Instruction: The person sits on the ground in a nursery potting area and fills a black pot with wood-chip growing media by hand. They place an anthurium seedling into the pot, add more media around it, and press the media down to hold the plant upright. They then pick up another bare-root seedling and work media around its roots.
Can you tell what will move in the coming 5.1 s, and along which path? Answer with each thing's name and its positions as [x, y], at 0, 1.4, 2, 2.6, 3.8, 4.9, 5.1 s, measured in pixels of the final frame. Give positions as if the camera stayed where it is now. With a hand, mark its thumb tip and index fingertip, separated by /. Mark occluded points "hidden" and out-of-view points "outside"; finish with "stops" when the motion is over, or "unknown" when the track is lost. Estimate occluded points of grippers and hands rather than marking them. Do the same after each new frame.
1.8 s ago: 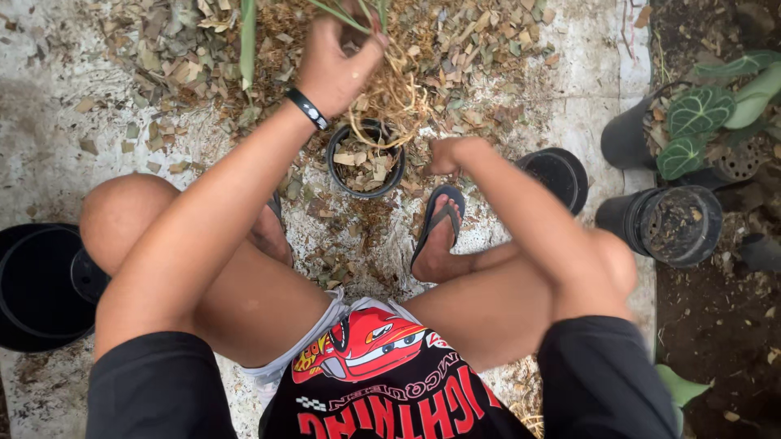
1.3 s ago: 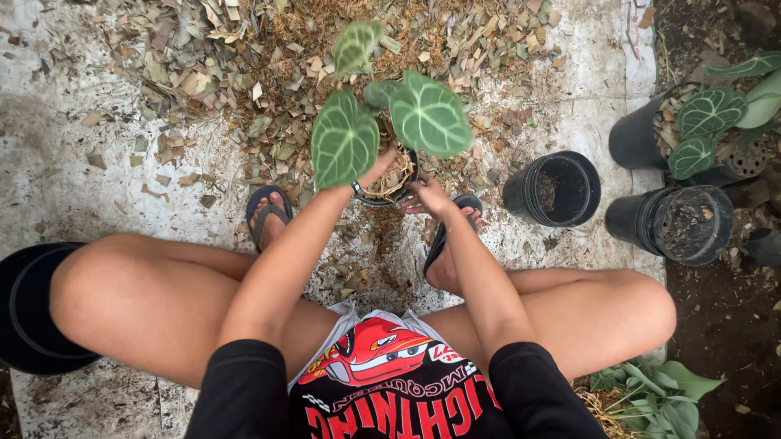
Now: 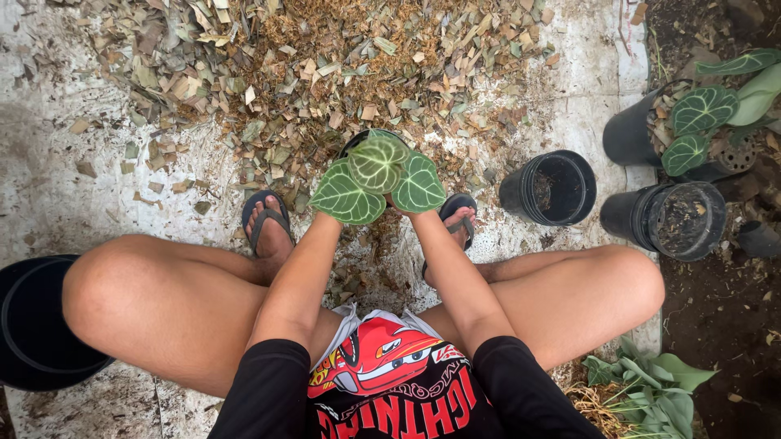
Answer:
anthurium seedling with bare roots: [376, 180] [372, 178] [372, 178] [365, 180] [370, 184] [335, 61] [361, 88]
left hand: [376, 176]/[370, 172] [375, 178]/[368, 170] [376, 182]/[370, 172] [377, 183]/[371, 172] [377, 182]/[369, 168] [359, 75]/[346, 62] [368, 106]/[346, 94]
right hand: [377, 181]/[382, 163] [392, 178]/[402, 151] [407, 169]/[397, 155] [412, 165]/[405, 147] [391, 184]/[390, 173] [473, 148]/[487, 150] [405, 129]/[418, 113]

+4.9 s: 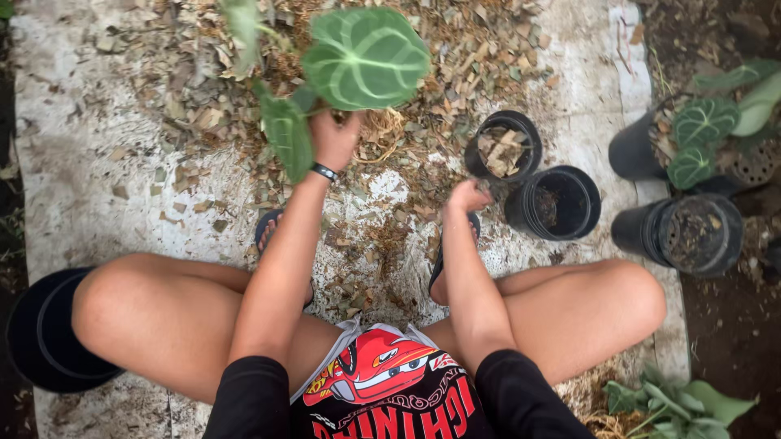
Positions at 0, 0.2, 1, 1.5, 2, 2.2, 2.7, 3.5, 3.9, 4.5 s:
anthurium seedling with bare roots: [339, 91] [365, 115] [392, 65] [401, 63] [435, 64] [468, 90] [543, 94] [396, 182] stops
large empty black pot: [59, 332] [59, 332] [59, 332] [74, 322] outside [47, 141] [360, 158] [371, 168] [374, 177] [375, 178]
left hand: [360, 103]/[349, 92] [372, 131]/[351, 121] [96, 249]/[75, 250] [126, 334]/[126, 333] [35, 304]/[28, 318] [116, 197]/[92, 211] [360, 215]/[360, 213] [374, 212]/[353, 173] [377, 204]/[369, 180] [380, 195]/[377, 176]
right hand: [476, 168]/[490, 170] [408, 151]/[420, 136] [369, 95]/[371, 81] [381, 92]/[384, 80] [417, 98]/[432, 78] [436, 93]/[447, 73] [496, 101]/[502, 85] [393, 177]/[391, 163] [383, 197]/[397, 175] [386, 193]/[387, 182]

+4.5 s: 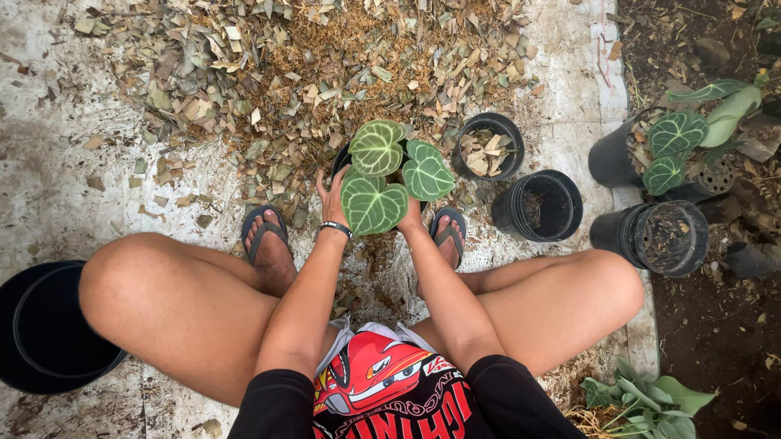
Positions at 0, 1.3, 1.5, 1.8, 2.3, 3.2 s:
anthurium seedling with bare roots: [388, 178] [199, 65] [151, 36] [166, 43] [195, 31] [191, 27]
large empty black pot: [366, 173] [355, 190] stops
right hand: [377, 189]/[378, 178] [401, 187]/[412, 173] [394, 133]/[407, 122] [333, 79]/[338, 13] [348, 32]/[325, 1] [297, 146]/[262, 100]

